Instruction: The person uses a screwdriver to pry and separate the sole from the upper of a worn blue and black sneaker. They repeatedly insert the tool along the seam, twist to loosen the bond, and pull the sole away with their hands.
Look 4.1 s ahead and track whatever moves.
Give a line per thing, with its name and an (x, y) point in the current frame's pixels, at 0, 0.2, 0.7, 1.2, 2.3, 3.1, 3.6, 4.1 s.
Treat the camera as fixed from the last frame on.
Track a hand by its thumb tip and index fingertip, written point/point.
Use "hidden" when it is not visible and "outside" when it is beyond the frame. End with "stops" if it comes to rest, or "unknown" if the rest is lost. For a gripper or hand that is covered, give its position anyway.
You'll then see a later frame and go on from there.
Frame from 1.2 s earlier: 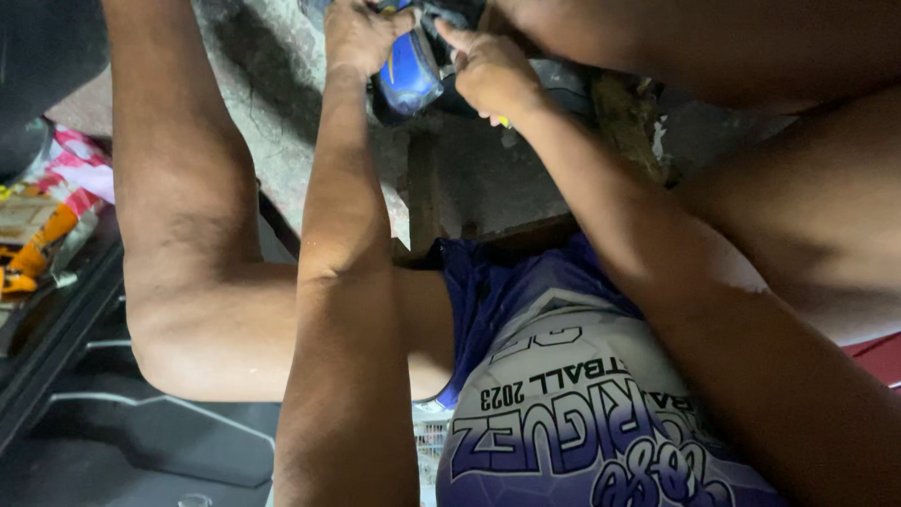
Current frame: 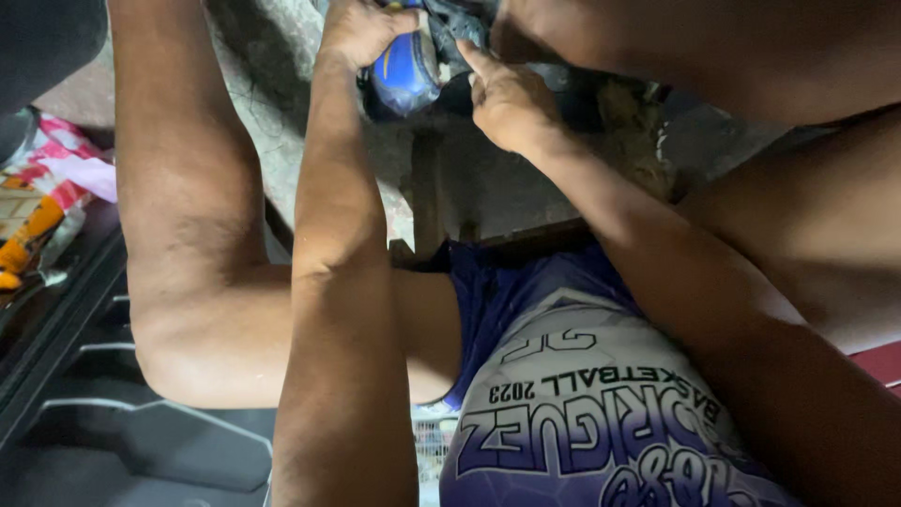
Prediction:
blue and black sneaker: (404, 59) (404, 63) (409, 57) (408, 47) (403, 55) (409, 66) (409, 62) (424, 75)
yellow-handled screwdriver: (476, 79) (468, 81) (482, 86) (480, 77) (477, 86) (457, 82) (477, 71) (468, 55)
left hand: (417, 18)/(401, 14) (416, 28)/(404, 15) (419, 16)/(393, 0) (415, 9)/(404, 6) (410, 8)/(391, 12) (410, 21)/(400, 19) (424, 18)/(379, 29) (428, 32)/(374, 28)
right hand: (473, 85)/(457, 35) (475, 85)/(456, 42) (476, 56)/(455, 21) (463, 48)/(442, 14) (459, 48)/(442, 39) (443, 45)/(433, 46) (456, 56)/(445, 33) (473, 62)/(471, 41)

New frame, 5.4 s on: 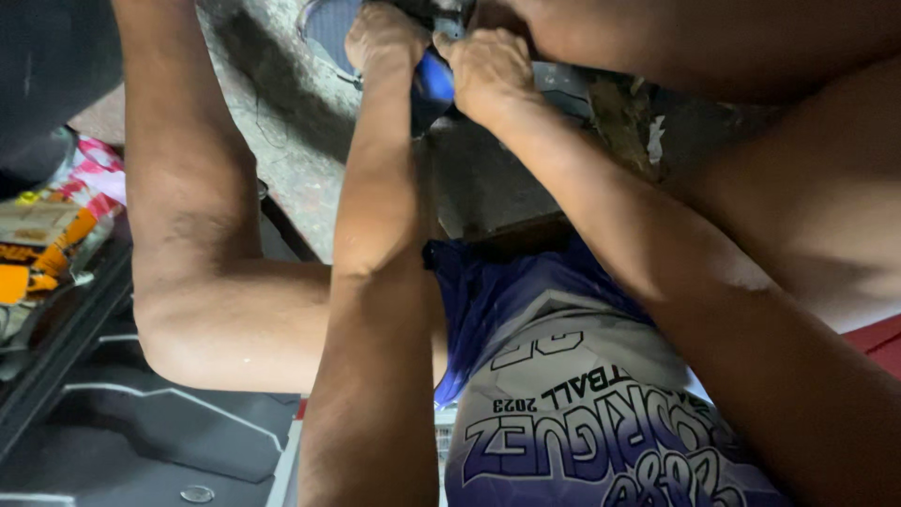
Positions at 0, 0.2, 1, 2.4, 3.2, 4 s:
blue and black sneaker: (429, 76) (433, 83) (420, 77) (409, 77) stops
yellow-handled screwdriver: (450, 51) (446, 53) (450, 63) (435, 67) (437, 69) (446, 54)
left hand: (416, 32)/(391, 26) (424, 34)/(370, 35) (411, 29)/(389, 30) (400, 29)/(380, 29) (403, 26)/(385, 29) (403, 33)/(389, 38)
right hand: (467, 70)/(440, 34) (452, 62)/(439, 33) (459, 66)/(437, 31) (434, 61)/(425, 29) (437, 62)/(425, 32) (449, 54)/(433, 38)

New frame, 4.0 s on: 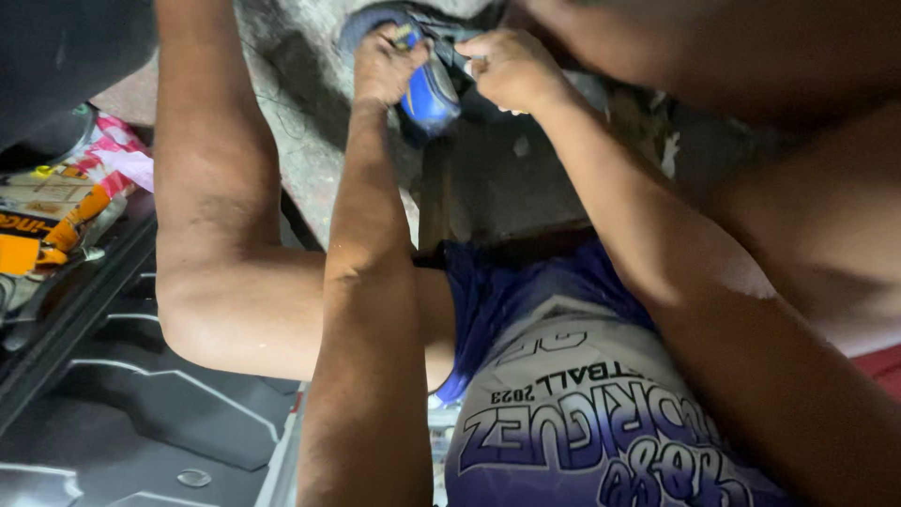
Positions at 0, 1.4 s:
left hand: (428, 42)/(414, 47) (443, 57)/(395, 67)

